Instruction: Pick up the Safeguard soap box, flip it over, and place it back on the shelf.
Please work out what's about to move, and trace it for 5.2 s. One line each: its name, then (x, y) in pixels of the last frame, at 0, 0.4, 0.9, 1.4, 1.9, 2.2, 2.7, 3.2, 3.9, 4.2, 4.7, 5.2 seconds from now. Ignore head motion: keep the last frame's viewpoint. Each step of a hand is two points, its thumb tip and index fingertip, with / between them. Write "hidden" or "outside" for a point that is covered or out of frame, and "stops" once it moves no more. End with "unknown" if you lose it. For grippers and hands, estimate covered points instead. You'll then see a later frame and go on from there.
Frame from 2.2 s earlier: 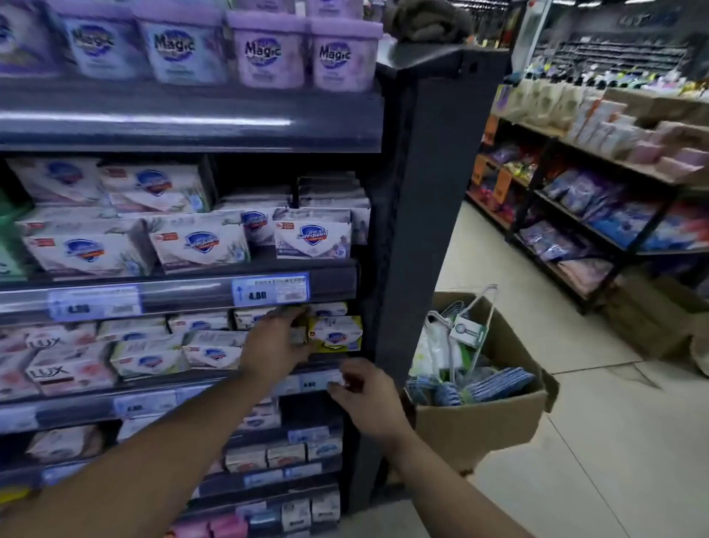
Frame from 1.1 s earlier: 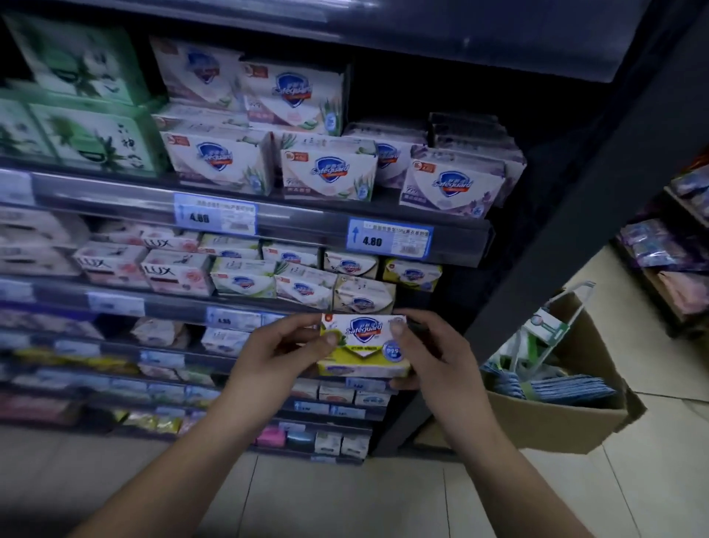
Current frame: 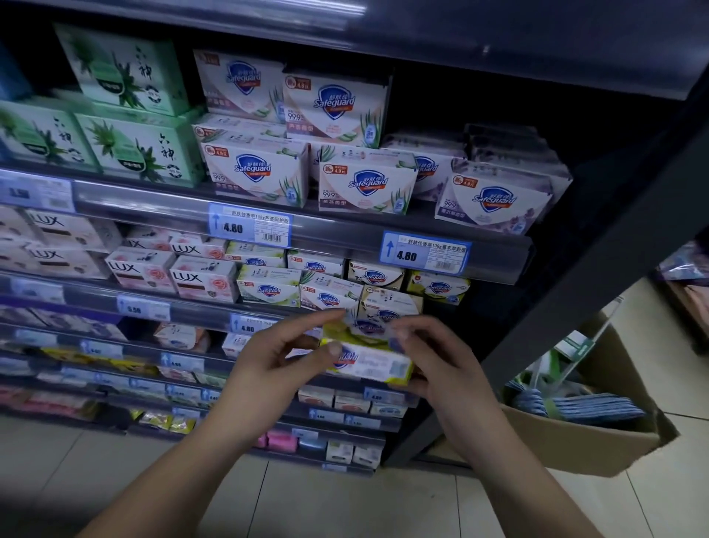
yellow Safeguard soap box: (369, 353) (359, 351) (437, 343) (464, 333) (454, 320) (446, 313) stops
white and gold Safeguard soap box: (390, 305) (390, 305) (390, 305) (390, 305) (390, 305) (390, 305) (393, 303) (374, 351) (346, 328) (354, 294) (364, 313) (358, 331)
left hand: (339, 346)/(342, 314) (334, 370)/(341, 331) (406, 343)/(405, 309) (429, 338)/(437, 304) (428, 316)/(434, 287) (403, 323)/(403, 278) (395, 317)/(393, 285) (352, 351)/(341, 341) (313, 291)/(313, 320) (320, 293)/(329, 301) (347, 335)/(342, 303) (333, 348)/(339, 335)
right hand: (397, 335)/(388, 330) (396, 380)/(397, 337) (452, 366)/(473, 335) (473, 372)/(493, 324) (455, 365)/(474, 325) (452, 358)/(469, 312) (455, 357)/(467, 330) (398, 344)/(404, 330) (380, 302)/(379, 333) (373, 324)/(387, 281) (387, 338)/(396, 298) (386, 350)/(395, 333)

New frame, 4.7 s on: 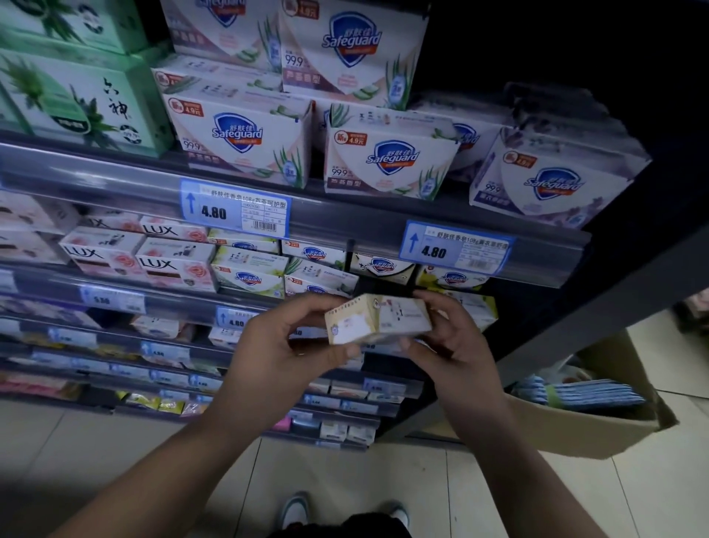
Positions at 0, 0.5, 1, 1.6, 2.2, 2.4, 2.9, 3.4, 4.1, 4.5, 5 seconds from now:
yellow Safeguard soap box: (471, 310) (471, 310) (471, 310) (454, 299) (448, 305) (462, 310) stops
white and gold Safeguard soap box: (378, 319) (369, 338) (393, 303) (389, 298) (394, 295) stops
white and pink aloe Safeguard soap box: (319, 281) (319, 281) (319, 281) (320, 283) (321, 285) (322, 285) (321, 285) (300, 320) (319, 312) (319, 318) (312, 327)
left hand: (358, 346)/(352, 307) (337, 351)/(343, 337) (368, 309)/(373, 271) (360, 310)/(362, 277) (366, 302)/(361, 264) (314, 300)/(306, 256) (302, 292)/(307, 255) (269, 299)/(267, 292) (274, 299)/(287, 308) (279, 332)/(294, 324) (278, 345)/(254, 325)
right hand: (400, 342)/(412, 297) (400, 360)/(414, 342) (421, 347)/(430, 309) (458, 322)/(457, 285) (460, 312)/(460, 286) (416, 309)/(420, 281) (339, 293)/(347, 249) (334, 320)/(346, 306) (365, 304)/(363, 294) (343, 334)/(350, 284) (348, 351)/(358, 317)

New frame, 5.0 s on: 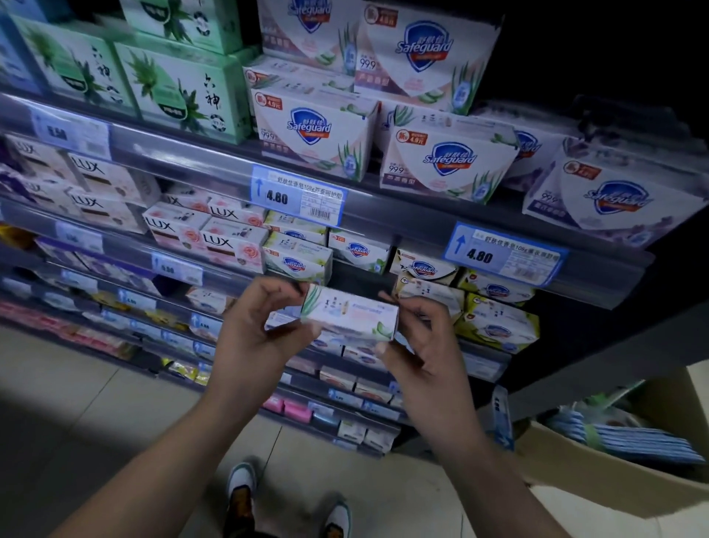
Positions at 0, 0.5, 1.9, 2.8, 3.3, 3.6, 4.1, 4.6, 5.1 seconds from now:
white and pink aloe Safeguard soap box: (350, 314) (352, 286) (359, 281) stops
white and green Safeguard soap box: (297, 258) (297, 258) (297, 258) (298, 257) (258, 260) (246, 271) (253, 273) (250, 264) (253, 271)
left hand: (316, 328)/(298, 305) (317, 300)/(322, 261) (322, 343)/(331, 298) (269, 266)/(271, 231) (233, 232)/(242, 219) (207, 245)/(228, 254) (214, 249)/(224, 262) (215, 264)/(233, 257) (224, 263)/(266, 275)
right hand: (381, 344)/(395, 312) (379, 329)/(389, 293) (348, 337)/(364, 298) (308, 295)/(312, 272) (286, 274)/(297, 258) (279, 262)/(276, 274) (289, 255)/(295, 281) (276, 290)/(295, 252) (259, 278)/(286, 234)

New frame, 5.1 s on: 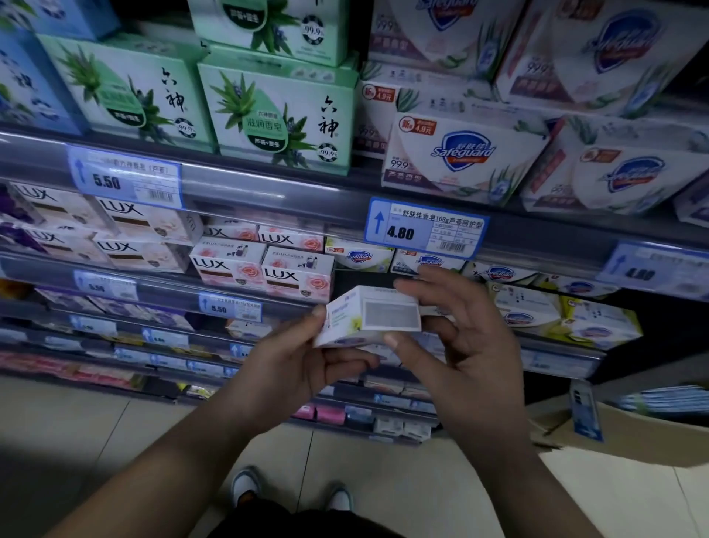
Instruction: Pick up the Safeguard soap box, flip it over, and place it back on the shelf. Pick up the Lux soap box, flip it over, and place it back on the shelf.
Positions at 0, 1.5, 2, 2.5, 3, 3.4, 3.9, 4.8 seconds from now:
white and green Safeguard soap box: (368, 317) (370, 293) (375, 285) stops
pink rose Lux soap box: (298, 274) (298, 274) (298, 274) (298, 274) (298, 274) (297, 285) (297, 298) (332, 323)
left hand: (323, 309)/(365, 313) (341, 342)/(328, 293) (350, 337)/(346, 300) (348, 348)/(343, 305) (283, 316)/(259, 256) (272, 316)/(261, 283) (274, 318)/(271, 279) (276, 309)/(296, 284)
right hand: (393, 331)/(417, 275) (391, 354)/(407, 307) (377, 354)/(389, 309) (371, 349)/(385, 305) (304, 331)/(308, 285) (312, 335)/(328, 294) (324, 320)/(331, 289) (366, 319)/(357, 305)

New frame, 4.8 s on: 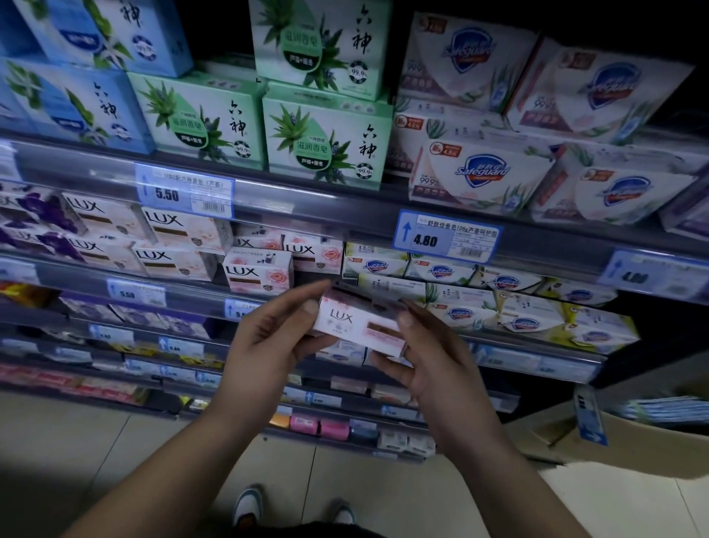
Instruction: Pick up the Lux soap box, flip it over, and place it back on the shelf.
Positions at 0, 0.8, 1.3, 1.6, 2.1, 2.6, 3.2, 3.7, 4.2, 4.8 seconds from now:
pink rose Lux soap box: (361, 322) (357, 323) (359, 312) (325, 296) (318, 293) (322, 280) stops
pink rose Lux soap box: (258, 271) (258, 271) (258, 271) (258, 271) (258, 271) (258, 271) (258, 271) (266, 271) (252, 279) (249, 300)
left hand: (313, 308)/(327, 287) (336, 329)/(339, 293) (346, 324)/(331, 287) (296, 314)/(295, 286) (294, 324)/(288, 286) (298, 322)/(290, 279) (234, 298)/(221, 265) (242, 280)/(236, 266) (224, 291)/(223, 260) (211, 287)/(219, 270)
right hand: (396, 316)/(385, 305) (395, 358)/(404, 293) (370, 344)/(381, 317) (352, 340)/(356, 307) (330, 343)/(348, 297) (326, 337)/(345, 290) (278, 325)/(279, 297) (270, 329)/(272, 310) (289, 319)/(284, 305) (287, 289)/(269, 283)

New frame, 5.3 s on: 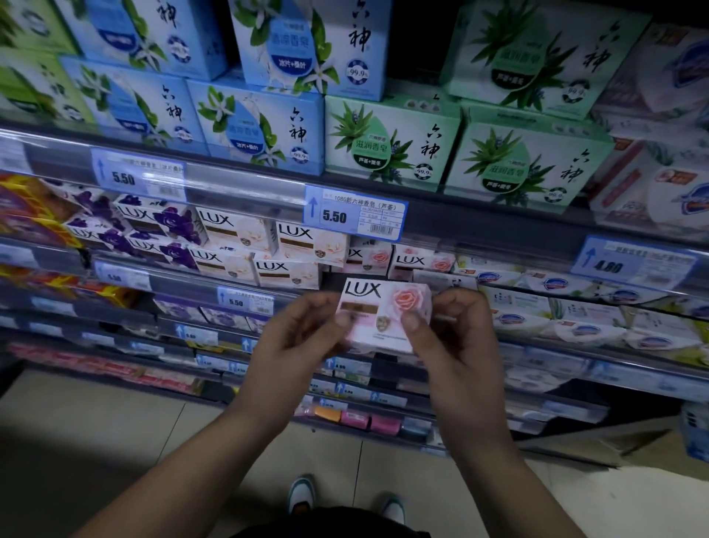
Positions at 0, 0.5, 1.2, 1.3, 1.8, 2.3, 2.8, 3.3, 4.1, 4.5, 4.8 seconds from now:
pink rose Lux soap box: (383, 315) (339, 333) (350, 328) (353, 325) (365, 292) (374, 279) (347, 272) stops
white and cream Lux soap box: (311, 244) (311, 244) (311, 244) (311, 244) (311, 244) (311, 244) (311, 244) (311, 244) (331, 279) (359, 301) (369, 298)
left hand: (341, 315)/(348, 306) (307, 312)/(318, 317) (324, 339)/(329, 298) (324, 336)/(329, 298) (341, 320)/(344, 278) (349, 316)/(362, 271) (340, 320)/(342, 283) (297, 306)/(301, 268) (305, 290)/(288, 286) (326, 299)/(316, 270) (334, 310)/(325, 294)
right hand: (410, 316)/(426, 305) (371, 329)/(385, 312) (393, 342)/(411, 317) (394, 340)/(412, 315) (389, 338)/(403, 299) (384, 337)/(407, 297) (384, 334)/(396, 295) (359, 302)/(360, 270) (364, 277)/(362, 258) (389, 304)/(389, 281) (394, 326)/(403, 303)

